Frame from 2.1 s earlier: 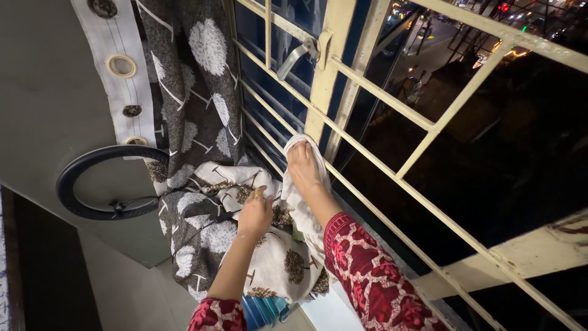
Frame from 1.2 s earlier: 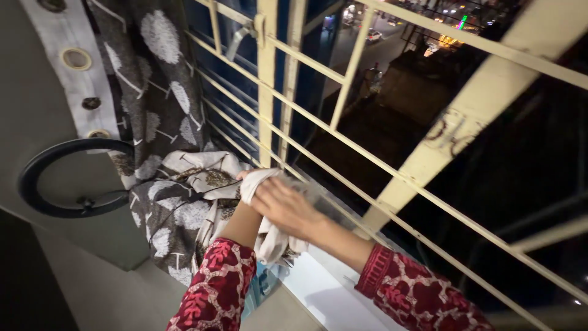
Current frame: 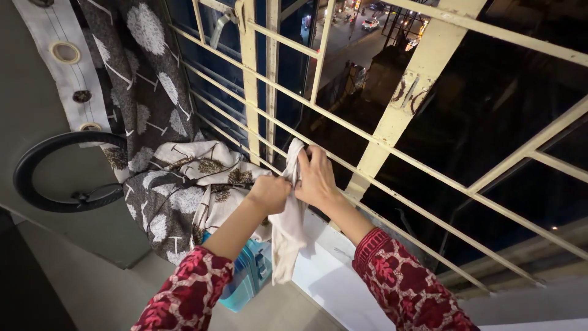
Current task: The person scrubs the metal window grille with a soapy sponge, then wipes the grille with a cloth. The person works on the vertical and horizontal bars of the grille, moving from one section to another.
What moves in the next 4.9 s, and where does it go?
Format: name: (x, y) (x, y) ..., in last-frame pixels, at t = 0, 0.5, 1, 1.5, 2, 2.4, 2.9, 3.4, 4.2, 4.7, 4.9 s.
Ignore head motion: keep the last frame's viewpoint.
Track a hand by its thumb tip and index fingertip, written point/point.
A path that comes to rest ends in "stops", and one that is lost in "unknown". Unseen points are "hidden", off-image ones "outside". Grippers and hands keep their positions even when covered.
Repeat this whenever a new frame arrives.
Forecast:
white cleaning cloth: (288, 216) (302, 203) (292, 202) (272, 190) (276, 188) (278, 192) (280, 193) (294, 195) (307, 198) (351, 221) (341, 225)
left hand: (280, 198)/(281, 195) (297, 190)/(297, 180) (278, 176)/(274, 171) (261, 157)/(252, 145) (277, 169)/(268, 147) (271, 159)/(271, 139) (275, 160)/(278, 147) (299, 176)/(299, 168) (336, 200)/(339, 190) (369, 201)/(343, 178) (355, 191)/(332, 173)
right hand: (301, 184)/(302, 151) (312, 168)/(312, 153) (296, 168)/(303, 162) (278, 166)/(281, 156) (286, 170)/(288, 164) (291, 165)/(289, 162) (295, 171)/(291, 164) (321, 193)/(318, 185) (359, 214)/(355, 209) (389, 185)/(385, 180) (377, 189)/(376, 187)

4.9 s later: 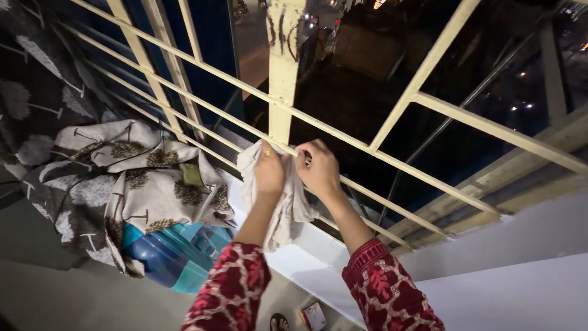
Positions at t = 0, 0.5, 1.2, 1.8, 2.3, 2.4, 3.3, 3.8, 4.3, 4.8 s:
white cleaning cloth: (276, 191) (269, 194) (261, 184) (269, 193) (274, 208) (273, 207) (267, 186) (260, 195) (255, 216) (238, 239)
left hand: (289, 155)/(263, 137) (285, 158)/(265, 141) (267, 149)/(266, 149) (298, 166)/(272, 151) (323, 199)/(304, 172) (324, 195)/(294, 168) (305, 151)/(267, 139) (300, 172)/(268, 155) (289, 209)/(295, 186) (220, 191)/(240, 170)

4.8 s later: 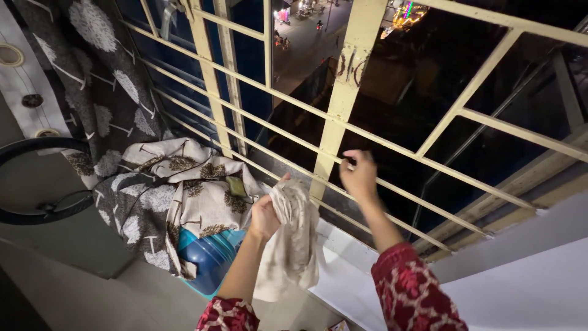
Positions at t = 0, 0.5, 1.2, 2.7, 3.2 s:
white cleaning cloth: (289, 237) (271, 201) (243, 226) (268, 187) (267, 197)
left hand: (274, 196)/(288, 178) (274, 190)/(256, 172) (236, 195)/(228, 186) (236, 206)/(227, 167) (238, 206)/(227, 168)
right hand: (344, 158)/(345, 152) (277, 188)/(276, 180) (267, 199)/(277, 194) (251, 158)/(251, 150) (258, 186)/(253, 180)

